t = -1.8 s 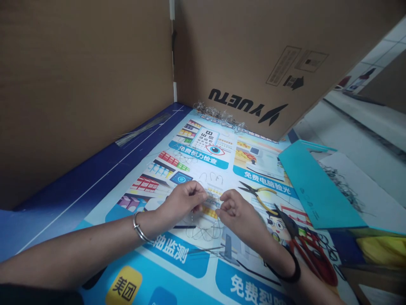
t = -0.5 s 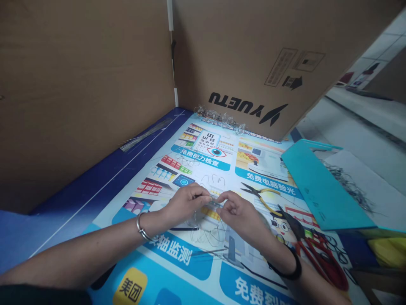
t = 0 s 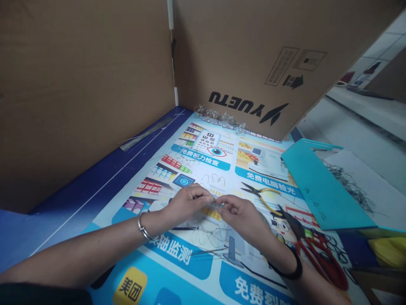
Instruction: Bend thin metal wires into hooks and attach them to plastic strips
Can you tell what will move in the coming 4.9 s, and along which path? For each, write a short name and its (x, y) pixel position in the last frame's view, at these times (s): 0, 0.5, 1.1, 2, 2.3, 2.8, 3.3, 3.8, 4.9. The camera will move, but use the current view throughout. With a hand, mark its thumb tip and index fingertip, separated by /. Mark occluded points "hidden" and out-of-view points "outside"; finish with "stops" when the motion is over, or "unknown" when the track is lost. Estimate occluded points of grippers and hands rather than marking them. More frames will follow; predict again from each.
yellow-handled pliers: (261, 194) (261, 194) (261, 194) (264, 195) (264, 195) (263, 188) (265, 185) (241, 208) (239, 210)
right hand: (220, 210)/(215, 206) (221, 209)/(219, 202) (221, 206)/(221, 200) (271, 204)/(261, 189) (271, 206)/(261, 189) (269, 196)/(264, 188) (265, 190)/(263, 183) (238, 215)/(239, 204) (235, 214)/(236, 207)

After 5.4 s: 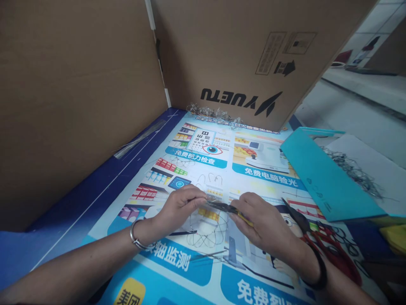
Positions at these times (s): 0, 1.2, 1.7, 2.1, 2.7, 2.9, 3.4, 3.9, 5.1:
yellow-handled pliers: (236, 211) (236, 212) (242, 210) (236, 213) (233, 212) (233, 213) (233, 213) (234, 213) (259, 186)
left hand: (205, 200)/(209, 202) (204, 205)/(209, 204) (204, 202)/(209, 201) (203, 202)/(207, 205) (204, 204)/(208, 206) (204, 204)/(208, 205) (204, 203)/(209, 206) (203, 203)/(209, 206) (201, 193)/(201, 202)
right hand: (235, 216)/(231, 209) (235, 216)/(230, 213) (239, 214)/(233, 205) (235, 217)/(232, 207) (233, 216)/(232, 208) (234, 216)/(232, 209) (233, 215)/(232, 209) (233, 215)/(232, 209) (256, 187)/(258, 182)

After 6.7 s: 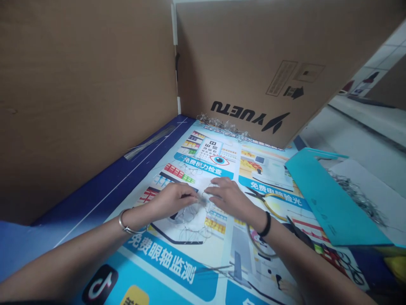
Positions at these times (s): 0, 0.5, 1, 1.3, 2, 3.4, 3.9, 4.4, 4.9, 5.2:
thin strip with linked wire hooks: (195, 217) (196, 217) (197, 217) (200, 218) (216, 220) (219, 221) stops
thin bent wire hook: hidden (216, 194) (211, 192) (217, 198) (225, 204) (222, 207) (223, 207) hidden hidden hidden
left hand: (196, 199)/(198, 202) (197, 197)/(197, 202) (196, 197)/(195, 203) (199, 198)/(198, 203) (215, 196)/(214, 202) (219, 200)/(214, 207) (221, 203)/(217, 210) (222, 203)/(220, 211) (223, 207)/(221, 212) (221, 206)/(223, 209)
right hand: (212, 198)/(204, 192) (219, 195)/(218, 195) (215, 192)/(215, 194) (225, 198)/(218, 197) (232, 210)/(231, 216) (232, 211)/(227, 213) (231, 212)/(228, 218) stops

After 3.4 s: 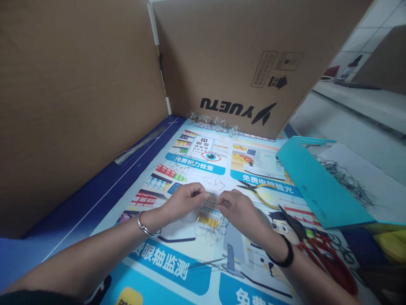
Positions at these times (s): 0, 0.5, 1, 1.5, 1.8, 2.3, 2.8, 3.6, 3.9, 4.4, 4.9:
left hand: (208, 195)/(204, 202) (210, 198)/(207, 206) (211, 198)/(210, 206) (212, 201)/(211, 207) (210, 200)/(213, 203) (210, 201)/(213, 206) (210, 203)/(214, 205) (211, 202)/(211, 204) (210, 200)/(209, 204) stops
right hand: (223, 205)/(219, 208) (222, 206)/(219, 212) (223, 206)/(219, 212) (222, 205)/(219, 212) (222, 207)/(218, 214) (222, 202)/(213, 202) (219, 201)/(219, 202) (218, 198)/(213, 197) (222, 202)/(212, 203) (223, 206)/(211, 210) (220, 207)/(210, 206)

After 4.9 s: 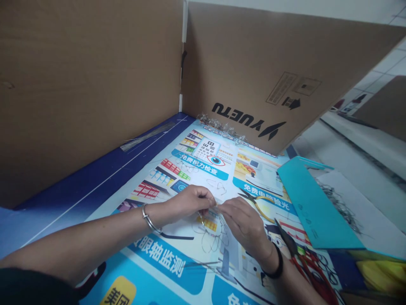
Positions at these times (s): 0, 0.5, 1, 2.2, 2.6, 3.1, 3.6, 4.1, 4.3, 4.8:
left hand: (218, 205)/(214, 209) (215, 204)/(213, 207) (214, 205)/(212, 208) (216, 209)/(218, 208) (215, 211)/(214, 214) (213, 211)/(213, 216) (211, 204)/(210, 209) stops
right hand: (225, 211)/(217, 209) (223, 221)/(212, 216) (219, 227)/(210, 222) (220, 207)/(217, 209) (220, 209)/(215, 210) (221, 208)/(218, 207) (258, 207)/(256, 192) (258, 199)/(255, 193) (258, 197)/(257, 194) (256, 195)/(255, 195)

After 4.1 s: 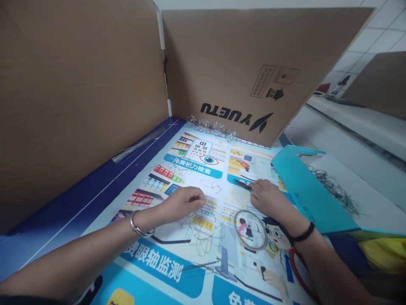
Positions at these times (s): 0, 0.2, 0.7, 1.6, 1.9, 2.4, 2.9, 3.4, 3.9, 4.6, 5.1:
yellow-handled pliers: (252, 189) (252, 186) (253, 189) (228, 210) (228, 209) (228, 211) (227, 210) (227, 211) (230, 209) (229, 209) (227, 211)
right hand: (253, 193)/(250, 188) (254, 191)/(252, 188) (250, 190)/(250, 190) (223, 215)/(227, 209) stops

